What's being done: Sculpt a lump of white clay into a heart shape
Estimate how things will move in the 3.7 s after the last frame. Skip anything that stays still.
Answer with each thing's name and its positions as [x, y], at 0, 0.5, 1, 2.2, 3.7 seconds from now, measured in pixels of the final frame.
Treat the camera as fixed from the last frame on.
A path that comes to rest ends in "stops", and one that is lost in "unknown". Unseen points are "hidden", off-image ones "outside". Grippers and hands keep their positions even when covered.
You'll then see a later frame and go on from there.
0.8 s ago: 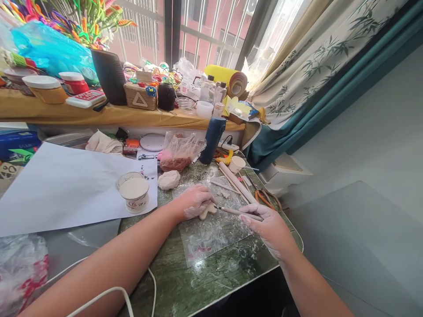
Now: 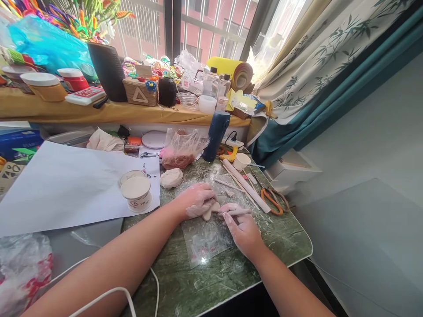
slim metal sculpting knife: [236, 212] [234, 213] [237, 212] [240, 219] [240, 203]

